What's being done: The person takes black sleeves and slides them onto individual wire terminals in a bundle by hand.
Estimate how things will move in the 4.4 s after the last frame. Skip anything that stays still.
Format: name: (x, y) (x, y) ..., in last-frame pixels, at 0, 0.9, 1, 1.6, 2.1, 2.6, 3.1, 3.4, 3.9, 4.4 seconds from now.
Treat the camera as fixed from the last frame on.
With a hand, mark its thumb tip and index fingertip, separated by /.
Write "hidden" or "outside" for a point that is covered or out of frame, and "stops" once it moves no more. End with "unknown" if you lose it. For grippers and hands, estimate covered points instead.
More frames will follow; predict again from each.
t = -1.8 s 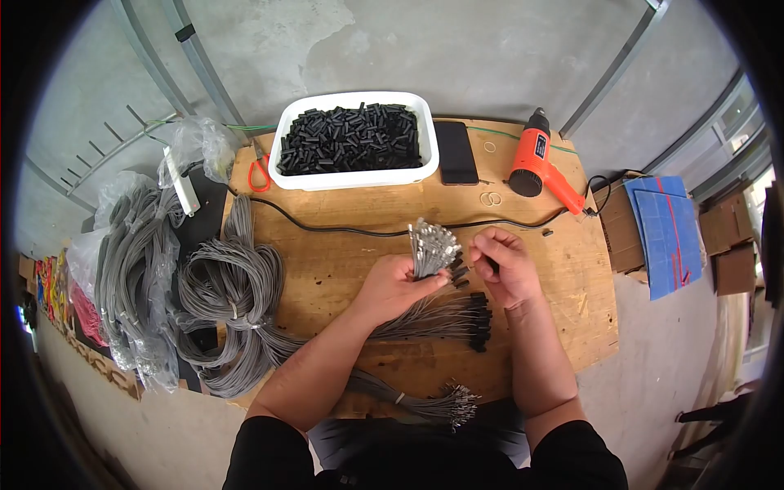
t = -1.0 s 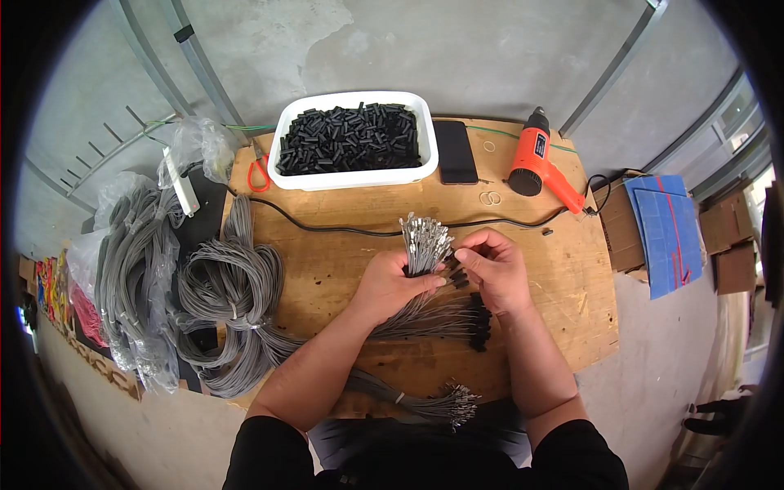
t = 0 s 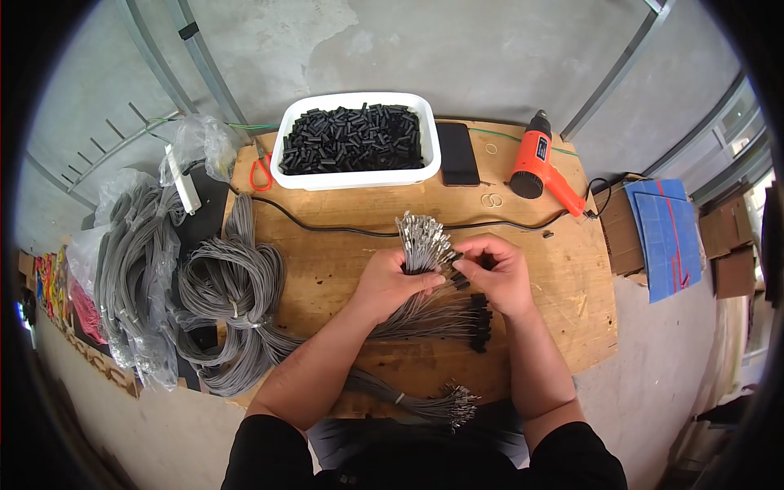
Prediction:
black sleeve: hidden hidden hidden (484, 238) (471, 243) (456, 248) (448, 256) stops
left hand: (442, 276)/(436, 273) (437, 272)/(437, 268) (438, 272)/(437, 270) (434, 266)/(431, 266) stops
right hand: (458, 263)/(461, 254) (458, 258)/(460, 258) (456, 258)/(458, 258) (493, 230)/(483, 228) (477, 238)/(471, 227) (463, 249)/(449, 239) (453, 259)/(450, 248) (457, 256)/(452, 245) (454, 257)/(452, 252) (464, 250)/(461, 246)

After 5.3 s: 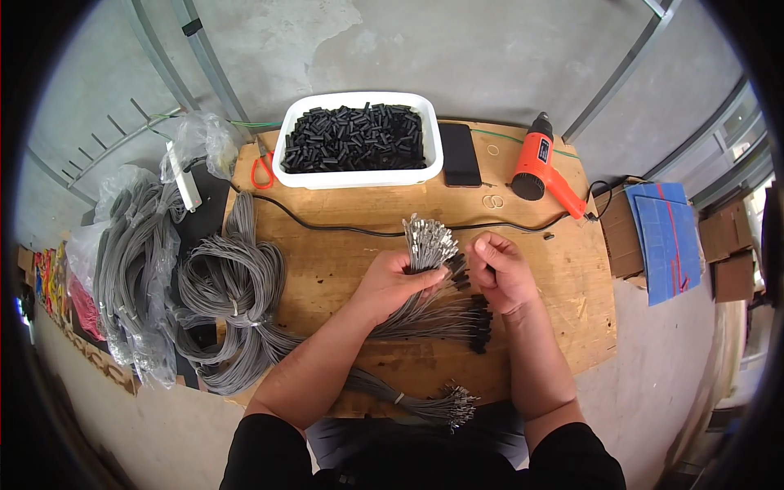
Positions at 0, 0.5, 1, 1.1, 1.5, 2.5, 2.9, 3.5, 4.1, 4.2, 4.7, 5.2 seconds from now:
bundle of grey wires with metal terminals: (428, 249) (422, 247) (414, 243) (415, 243) (409, 241) (420, 246) (415, 243) (417, 243) (414, 242) (415, 242) (421, 246) (422, 247)
black sleeve: hidden hidden hidden hidden hidden hidden hidden (483, 241) (453, 254) stops
left hand: (443, 275)/(442, 274) (443, 277)/(438, 273) (435, 263)/(430, 265) (432, 261)/(430, 264) (428, 258)/(424, 258) (438, 272)/(438, 265) (434, 263)/(433, 264) (434, 263)/(433, 265) (432, 261)/(429, 264) (432, 262)/(429, 265) (436, 270)/(433, 270) (435, 274)/(432, 272)
right hand: (478, 242)/(473, 247) (457, 264)/(455, 261) (443, 271)/(444, 272) (445, 271)/(446, 270) (445, 271)/(445, 268) (454, 262)/(454, 261) (497, 234)/(491, 225) (493, 230)/(480, 229) (464, 254)/(459, 247) (461, 256)/(457, 247) (461, 255)/(456, 244) (458, 257)/(458, 251)

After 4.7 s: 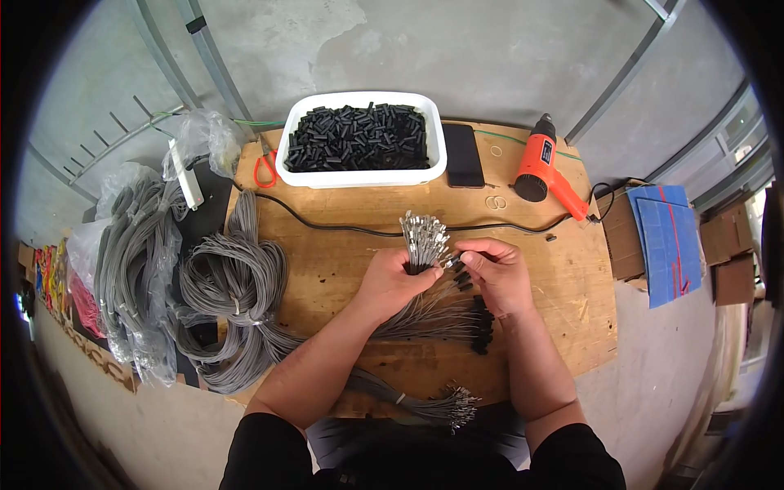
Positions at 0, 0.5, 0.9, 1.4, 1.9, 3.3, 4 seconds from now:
right hand: (464, 256)/(459, 245) (461, 257)/(461, 251) (472, 250)/(468, 246) (469, 252)/(461, 255) (482, 241)/(471, 246) (458, 258)/(451, 258) (460, 259)/(461, 248)

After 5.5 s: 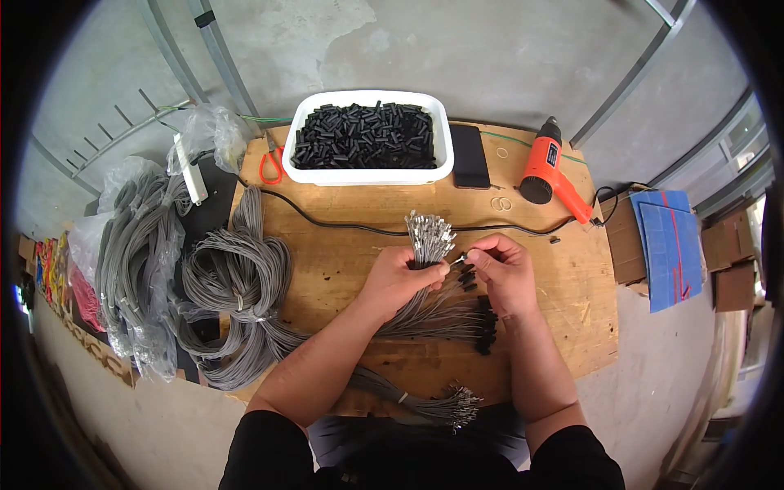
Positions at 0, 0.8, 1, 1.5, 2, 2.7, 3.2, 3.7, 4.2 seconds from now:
right hand: (471, 254)/(472, 248) (481, 249)/(472, 255) (478, 250)/(469, 257) (480, 249)/(468, 258) (477, 253)/(470, 260) (469, 262)/(469, 261) (494, 317)/(471, 309) outside (545, 284)/(541, 274)

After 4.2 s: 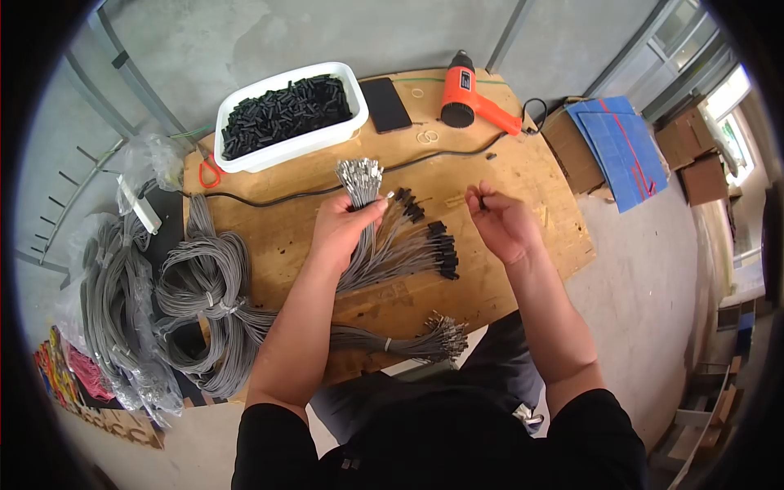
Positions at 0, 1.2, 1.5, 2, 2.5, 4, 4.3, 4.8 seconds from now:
black sleeve: (481, 201) (398, 191) (393, 191) (393, 193) (395, 192) hidden hidden hidden
right hand: (486, 192)/(480, 184) (406, 185)/(399, 180) (404, 191)/(396, 182) (403, 192)/(396, 182) (406, 190)/(400, 182) (427, 159)/(423, 170) (402, 191)/(401, 189) (402, 193)/(400, 187)

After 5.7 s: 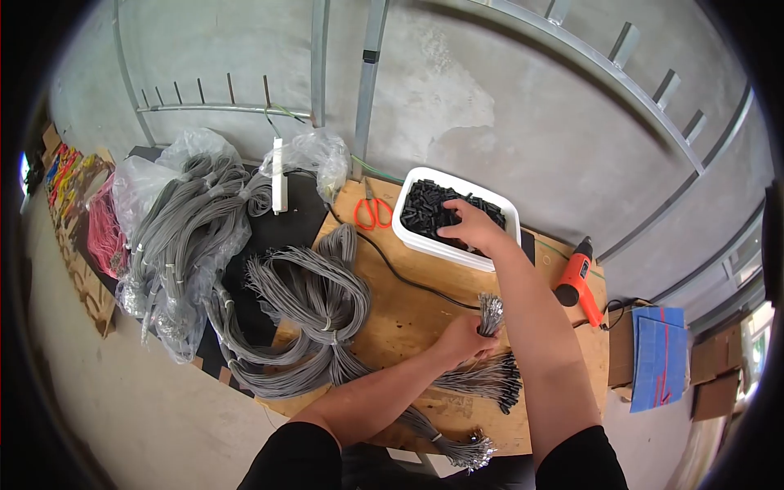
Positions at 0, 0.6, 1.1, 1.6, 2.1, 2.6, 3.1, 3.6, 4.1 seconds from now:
handful of black sleeves: hidden (482, 220) (500, 215) (547, 322) (532, 336) (531, 338) (540, 336) stops
right hand: (442, 233)/(447, 208) (476, 204)/(474, 202) (502, 197)/(494, 197) (546, 301)/(538, 302) (517, 334)/(517, 333) (520, 336)/(516, 337) (545, 322)/(542, 320) (545, 322)/(537, 325) (544, 322)/(540, 318)

